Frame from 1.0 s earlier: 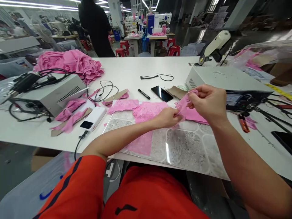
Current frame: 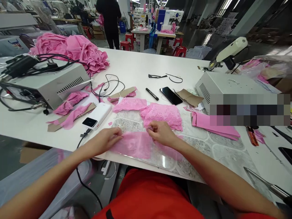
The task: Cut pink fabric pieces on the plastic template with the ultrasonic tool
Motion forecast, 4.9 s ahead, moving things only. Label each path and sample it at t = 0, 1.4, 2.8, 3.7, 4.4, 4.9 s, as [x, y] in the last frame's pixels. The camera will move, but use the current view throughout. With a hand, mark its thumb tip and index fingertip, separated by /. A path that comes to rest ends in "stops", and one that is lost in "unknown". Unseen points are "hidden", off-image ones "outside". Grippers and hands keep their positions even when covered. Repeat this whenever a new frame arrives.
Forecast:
pink lace piece: [167, 149] [197, 142] [208, 153] [214, 154] [210, 151] [210, 151]
left hand: [122, 136]/[121, 140] [197, 166]/[204, 158] [202, 158]/[209, 153] [211, 163]/[217, 156] unknown
right hand: [148, 131]/[150, 134] [228, 154]/[228, 149] [216, 138]/[214, 139] [219, 135]/[217, 137] [213, 125]/[210, 122] [212, 125]/[209, 122]

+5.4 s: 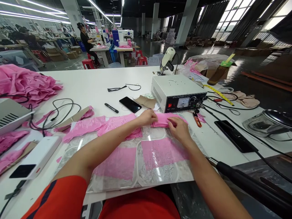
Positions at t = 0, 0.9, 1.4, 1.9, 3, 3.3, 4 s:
plain pink fabric panel: [163, 120] [165, 150] [167, 150] [172, 152] [156, 145] [156, 145] [165, 157]
plain pink fabric panel: [163, 119] [165, 149] [167, 149] [174, 150] [157, 144] [157, 144] [171, 153]
left hand: [156, 120]/[156, 123] [151, 159]/[150, 164] [151, 159]/[150, 164] [172, 156]/[173, 157] [184, 152]/[185, 157] [183, 151]/[184, 158] [177, 144]/[174, 149]
right hand: [168, 122]/[166, 119] [184, 156]/[178, 154] [185, 146]/[184, 146] [189, 151]/[189, 149] [190, 150]/[189, 150] [189, 152]/[188, 149] [193, 154]/[189, 151]

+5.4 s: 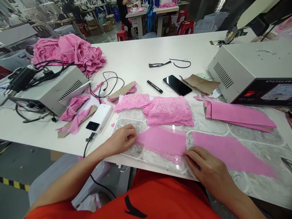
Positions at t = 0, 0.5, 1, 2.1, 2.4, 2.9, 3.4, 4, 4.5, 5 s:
plain pink fabric panel: [228, 153] [228, 153] [228, 153] [228, 153] [228, 153] [228, 153] [228, 153] [222, 151] stops
plain pink fabric panel: [164, 141] [163, 142] [159, 143] [160, 146] [158, 144] [157, 145] [158, 145] [160, 145] stops
left hand: [135, 137]/[132, 142] [135, 140]/[138, 136] [136, 141]/[144, 140] [178, 133]/[178, 136] [178, 136]/[180, 134] [177, 136]/[177, 139] [177, 135]/[177, 138] [194, 140]/[195, 140] [198, 145]/[198, 146] [199, 138]/[195, 136]
right hand: [188, 155]/[184, 154] [184, 161]/[177, 156] [207, 162]/[199, 157] [181, 145]/[179, 142] [181, 143]/[178, 149] [181, 148]/[181, 155] [182, 149]/[184, 159] [207, 135]/[203, 134] [199, 130]/[197, 131] [203, 130]/[201, 131]

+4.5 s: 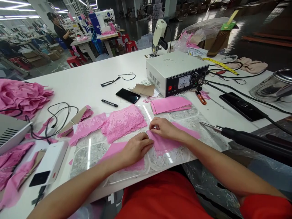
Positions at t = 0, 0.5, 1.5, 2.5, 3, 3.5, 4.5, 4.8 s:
black ultrasonic hand tool: [260, 145] [260, 145] [260, 145] [260, 145] [285, 148] outside outside outside
left hand: [152, 144]/[155, 144] [153, 137]/[151, 136] [150, 136]/[148, 141] [179, 140]/[189, 133] [178, 139]/[186, 131] stops
right hand: [152, 130]/[150, 131] [153, 129]/[152, 130] [153, 127]/[152, 128] [231, 138]/[238, 138] [244, 132]/[262, 131] [267, 129]/[273, 124] [263, 134]/[262, 128] [261, 134]/[263, 129]

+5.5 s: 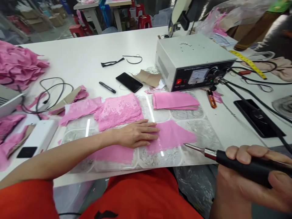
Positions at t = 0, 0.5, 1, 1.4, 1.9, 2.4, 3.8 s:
black ultrasonic hand tool: [258, 172] [235, 172] [238, 174] [234, 179] [217, 180] [217, 181] [186, 184]
left hand: [150, 145]/[158, 140] [144, 147]/[150, 148] [145, 150]/[148, 151] [141, 150]/[152, 149] [141, 163]/[152, 150] [141, 164]/[152, 150] [115, 162]/[127, 156]
right hand: [263, 171]/[266, 162] [222, 169]/[221, 156] [226, 171]/[223, 155] [220, 176]/[216, 160] [194, 175]/[193, 162] [195, 175]/[194, 161] [172, 187]/[171, 170]

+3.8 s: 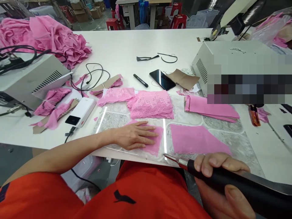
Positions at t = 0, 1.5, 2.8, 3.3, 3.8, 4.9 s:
black ultrasonic hand tool: [242, 187] [225, 192] hidden hidden [141, 148] [124, 145]
left hand: [145, 147]/[154, 146] [143, 155]/[153, 152] [120, 136]/[129, 132] [108, 132]/[122, 134] [109, 133]/[123, 135] [107, 133]/[121, 134]
right hand: [230, 185]/[228, 169] [201, 179]/[203, 170] unknown

